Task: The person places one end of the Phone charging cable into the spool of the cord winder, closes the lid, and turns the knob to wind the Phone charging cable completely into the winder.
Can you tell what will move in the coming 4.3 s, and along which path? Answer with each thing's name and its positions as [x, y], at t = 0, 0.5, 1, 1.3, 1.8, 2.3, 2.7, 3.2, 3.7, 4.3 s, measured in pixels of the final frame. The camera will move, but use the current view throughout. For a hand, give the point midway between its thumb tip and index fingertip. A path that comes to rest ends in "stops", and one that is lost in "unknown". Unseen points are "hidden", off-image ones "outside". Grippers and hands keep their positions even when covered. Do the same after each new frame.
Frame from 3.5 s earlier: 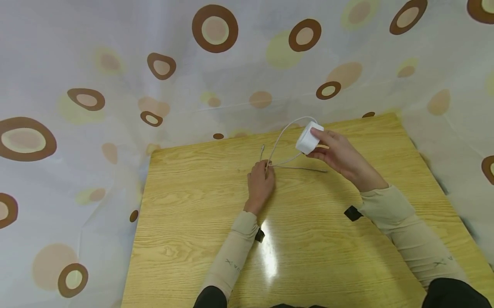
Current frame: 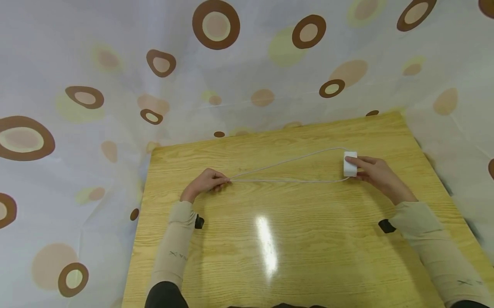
white octagonal cord winder: [350, 164] [345, 169] [344, 173] [344, 173] [344, 173] [344, 172] [344, 172] [345, 172] [335, 174] [313, 183]
white phone charging cable: [287, 161] [284, 160] [281, 162] [278, 158] [277, 158] [277, 158] [277, 157] [279, 157] [273, 151] [260, 149]
left hand: [236, 181] [236, 178] [233, 177] [233, 177] [236, 187] [232, 192] [233, 193] [235, 189] [239, 177] [274, 182]
right hand: [353, 157] [347, 162] [346, 166] [346, 166] [346, 165] [346, 166] [346, 166] [347, 166] [339, 170] [319, 179]

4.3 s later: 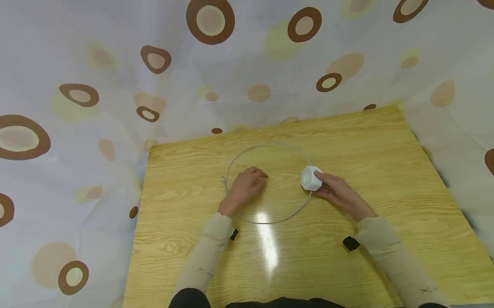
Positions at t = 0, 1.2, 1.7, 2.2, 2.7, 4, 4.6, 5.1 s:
white octagonal cord winder: [311, 178] [299, 185] stops
left hand: [272, 178] [299, 184] [301, 184] [299, 182] [297, 176] [297, 182] stops
right hand: [317, 174] [306, 182] [303, 180] stops

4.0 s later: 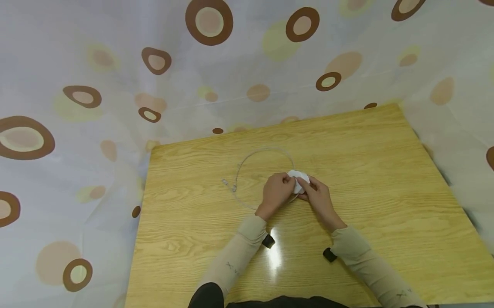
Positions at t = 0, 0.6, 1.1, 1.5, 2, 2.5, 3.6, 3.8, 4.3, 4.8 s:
white phone charging cable: [261, 150] [263, 151] [264, 152] [263, 152] [262, 154] [264, 156] [283, 150] [282, 149] [296, 152] [292, 155]

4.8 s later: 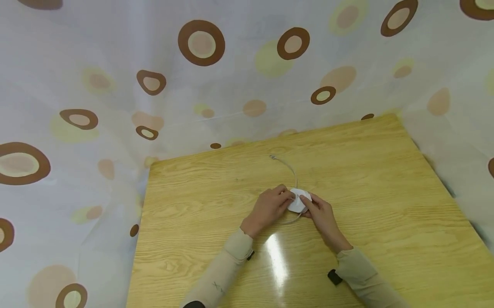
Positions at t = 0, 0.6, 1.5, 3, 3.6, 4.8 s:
white phone charging cable: [289, 167] [289, 167] [292, 171] [298, 175] [298, 179] [296, 182]

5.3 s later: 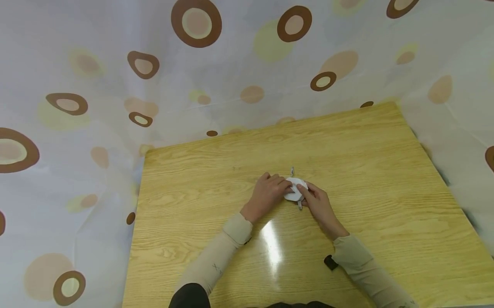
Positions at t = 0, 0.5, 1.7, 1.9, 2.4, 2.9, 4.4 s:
white octagonal cord winder: [296, 189] [296, 189] [290, 187] [289, 188] [287, 191] [286, 197] [282, 192]
white phone charging cable: [293, 172] [292, 172] [297, 172] [301, 175] [304, 183] hidden hidden
left hand: [296, 185] [296, 187] [288, 181] [286, 180] [288, 182] [288, 187] [284, 184]
right hand: [302, 182] [302, 182] [303, 183] [303, 184] [307, 179] [296, 185] [292, 188]

